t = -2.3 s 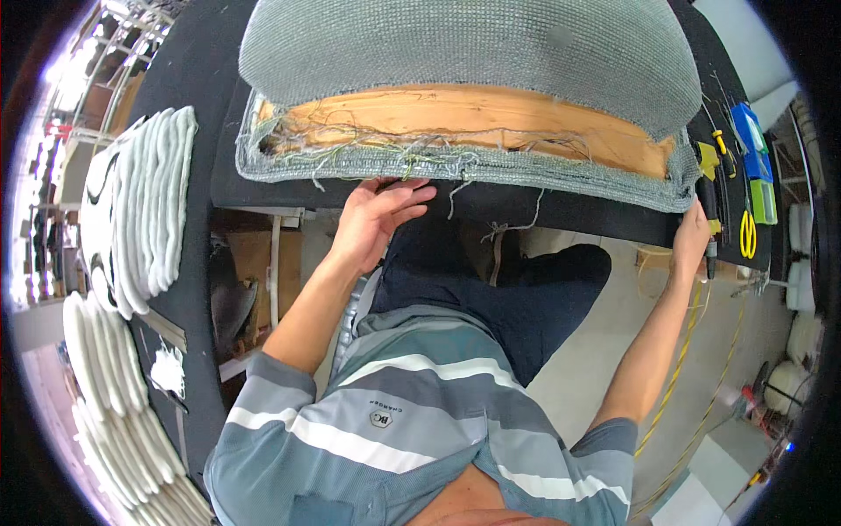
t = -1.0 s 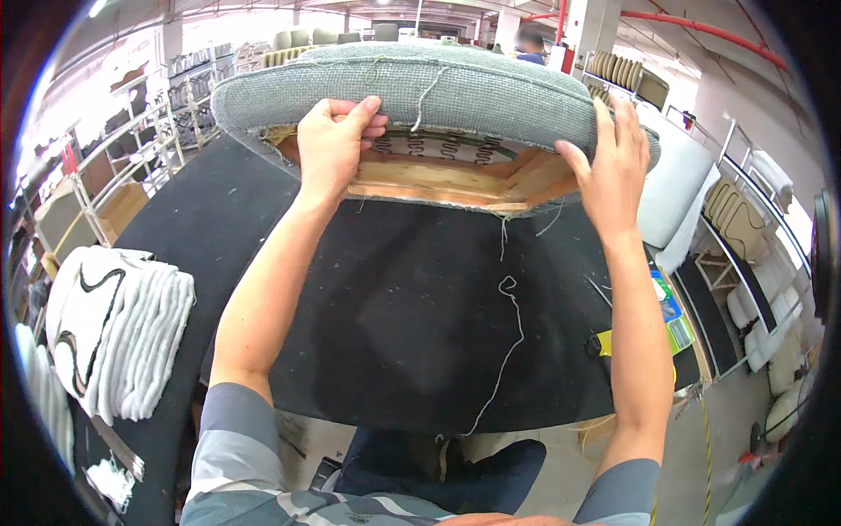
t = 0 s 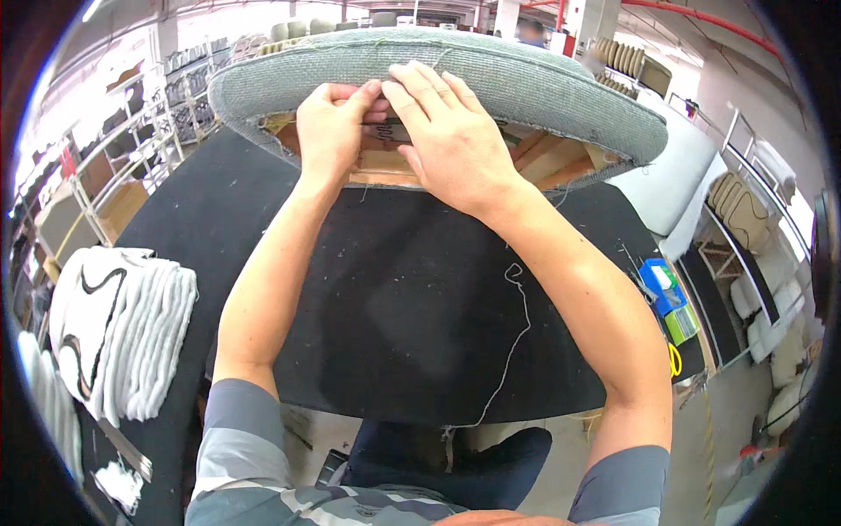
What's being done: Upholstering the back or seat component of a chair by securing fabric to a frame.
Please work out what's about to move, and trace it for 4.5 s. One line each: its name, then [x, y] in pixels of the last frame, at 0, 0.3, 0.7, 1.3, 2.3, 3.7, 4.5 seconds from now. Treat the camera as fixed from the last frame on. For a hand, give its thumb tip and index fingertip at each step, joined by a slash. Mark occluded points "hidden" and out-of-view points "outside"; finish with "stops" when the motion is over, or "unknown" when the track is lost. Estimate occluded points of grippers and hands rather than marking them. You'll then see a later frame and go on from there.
grey fabric chair seat with wooden frame: [436, 105] [447, 110] [452, 115] [440, 117] [409, 208] [410, 312] [426, 308]
left hand: [377, 82]/[367, 94] [383, 87]/[374, 101] [371, 99]/[363, 111] [369, 102]/[362, 114] [325, 269]/[320, 274] [410, 386]/[413, 381] [443, 393]/[451, 386]
right hand: [409, 130]/[396, 84] [479, 109]/[505, 51] [469, 114]/[491, 64] [610, 158]/[638, 111] [562, 306]/[595, 276] [582, 356]/[579, 354] [573, 356]/[571, 353]

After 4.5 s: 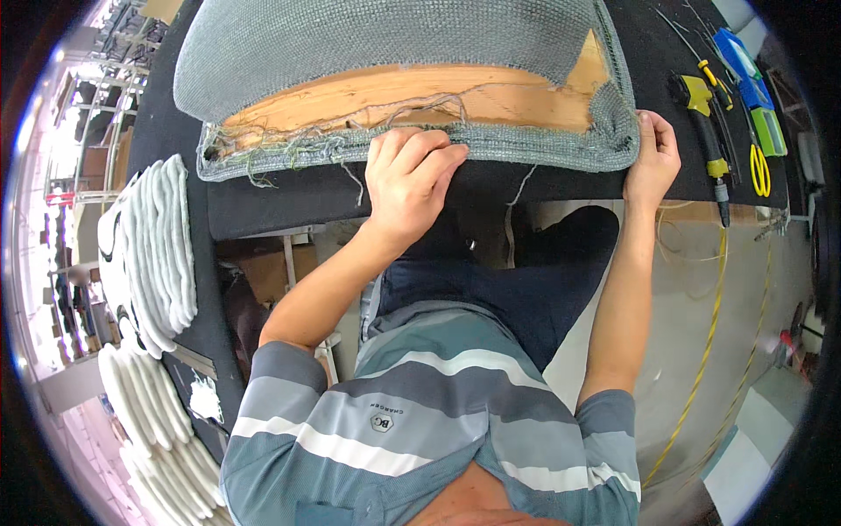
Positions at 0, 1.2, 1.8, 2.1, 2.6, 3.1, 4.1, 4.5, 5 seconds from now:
grey fabric chair seat with wooden frame: [407, 53] [395, 61] [394, 62] [400, 60] [404, 61] [399, 55] [385, 43] outside hidden
left hand: [458, 163]/[463, 150] [347, 165]/[340, 155] [366, 164]/[362, 155] [422, 161]/[420, 152] [435, 162]/[435, 154] [450, 169]/[458, 152] [338, 176]/[338, 144] [268, 93]/[240, 60] unknown
right hand: [644, 115]/[640, 111] [655, 121]/[651, 116] [650, 121]/[645, 116] [647, 121]/[644, 116] [647, 119]/[643, 115] [656, 123]/[653, 118] [614, 158]/[644, 117] [685, 61]/[715, 39] unknown

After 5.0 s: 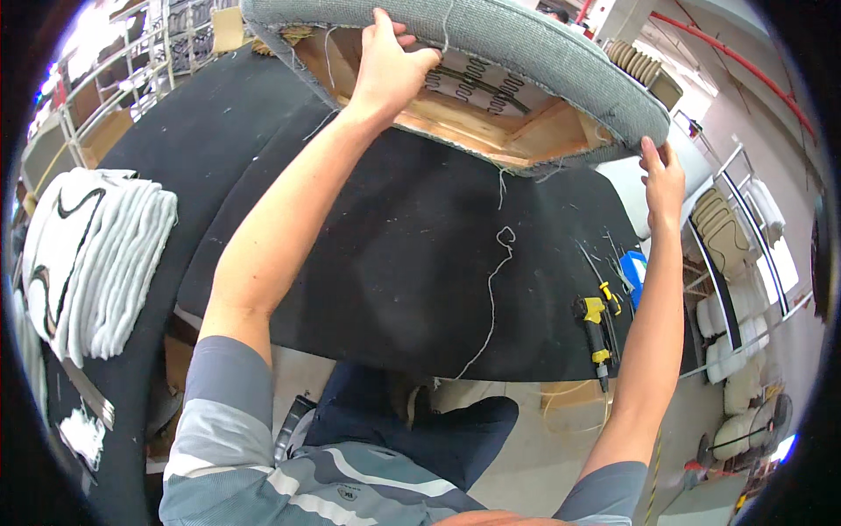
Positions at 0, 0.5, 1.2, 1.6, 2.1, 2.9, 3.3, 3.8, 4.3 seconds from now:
grey fabric chair seat with wooden frame: [473, 66] [472, 62] [479, 71] [455, 96] [395, 213] [384, 228] [367, 236] [392, 231] [368, 235]
long loose grey thread: [493, 305] [493, 305] [493, 305] [493, 305] [493, 305] [534, 327] [531, 294] stops
left hand: [434, 52]/[376, 12] [442, 49]/[398, 13] [435, 51]/[387, 12] [377, 119]/[365, 105] [174, 218]/[170, 191] [247, 326]/[271, 325] [273, 320]/[294, 318] [258, 336]/[271, 328] [272, 337]/[302, 331]
right hand: [642, 138]/[647, 140] [647, 129]/[651, 133] [646, 132]/[647, 138] [613, 219]/[617, 208] [455, 346]/[453, 335] [550, 357]/[555, 351] [589, 351]/[590, 342] [527, 237]/[527, 232] [538, 241]/[537, 236]

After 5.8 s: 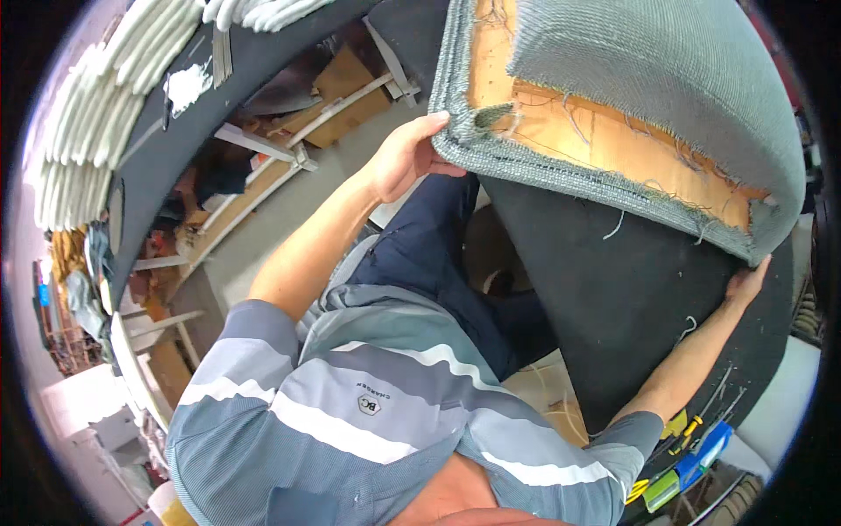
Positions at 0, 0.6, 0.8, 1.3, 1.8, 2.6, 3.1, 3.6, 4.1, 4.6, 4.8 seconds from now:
grey fabric chair seat with wooden frame: [631, 92] [607, 109] [615, 110] [614, 112] [590, 105] [642, 140] [661, 129] [647, 134] [596, 100] [612, 120] [599, 111]
left hand: [439, 111]/[467, 118] [376, 116]/[418, 119] [412, 126]/[425, 123] [387, 118]/[407, 120] [604, 303]/[621, 297] [643, 284]/[657, 279] [644, 288]/[657, 288] [588, 255]/[609, 254] [546, 226]/[589, 210] [580, 167]/[588, 155] [615, 271]/[632, 262]
right hand: [767, 253]/[758, 240] [729, 325]/[726, 308] [729, 325]/[729, 309] [719, 325]/[718, 307] [698, 321]/[699, 305] [670, 310]/[674, 305] [663, 303]/[669, 301] [657, 303]/[661, 301] [670, 306]/[676, 304] stops

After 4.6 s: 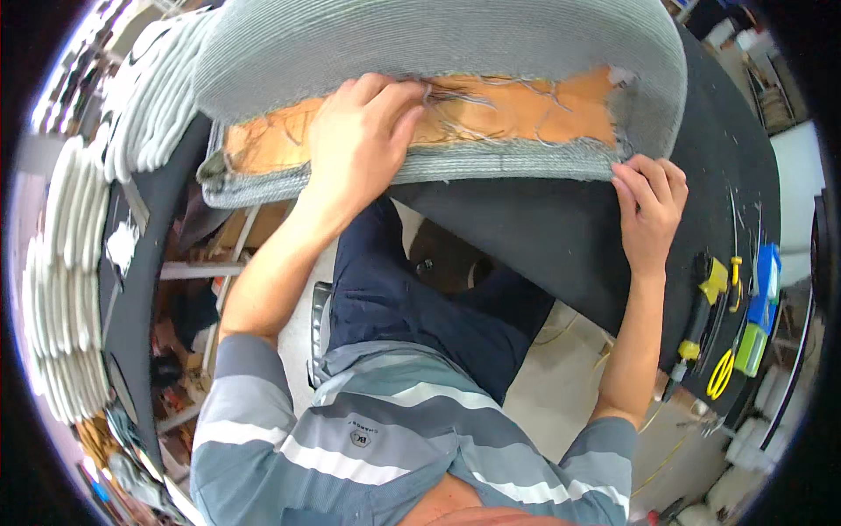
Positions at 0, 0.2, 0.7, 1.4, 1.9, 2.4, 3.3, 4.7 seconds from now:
grey fabric chair seat with wooden frame: [440, 59] [441, 63] [474, 63] [479, 61] [476, 62] [471, 59] [447, 41] [455, 59]
left hand: [418, 114]/[417, 98] [517, 176]/[525, 154] [561, 175]/[570, 160] [561, 175]/[571, 162] [560, 176]/[568, 162] [567, 174]/[573, 163] stops
right hand: [616, 176]/[620, 168] [615, 176]/[616, 166] [642, 180]/[648, 164] [621, 182]/[630, 169] [614, 182]/[621, 165] [615, 181]/[622, 169] [607, 179]/[612, 175] [622, 179]/[628, 167]

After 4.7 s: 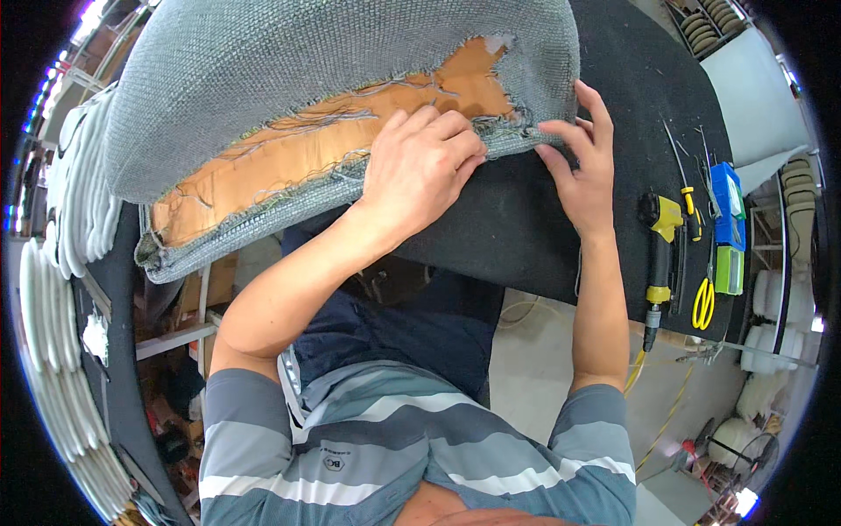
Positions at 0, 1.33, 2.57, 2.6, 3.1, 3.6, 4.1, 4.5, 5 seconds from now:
grey fabric chair seat with wooden frame: [335, 79] [346, 67] [338, 84] [340, 86] [338, 107] [345, 116] [347, 122] stops
yellow and black pneumatic staple gun: [660, 252] [660, 252] [660, 223] [662, 230] [640, 233] [588, 193] [581, 191] [573, 194] [568, 195]
left hand: [476, 160]/[474, 150] [475, 148]/[513, 128] [492, 161]/[539, 141] [493, 162]/[540, 142] [503, 169]/[548, 149] [503, 165]/[547, 143] [508, 170]/[549, 146] [505, 171]/[548, 146] [500, 172]/[547, 149]
right hand: [538, 146]/[539, 133] [528, 150]/[535, 144] [658, 225]/[680, 220] [655, 236]/[680, 230] [632, 258]/[647, 232] [584, 237]/[592, 199] [580, 235]/[578, 202] [570, 242]/[569, 208] [564, 242]/[563, 207]

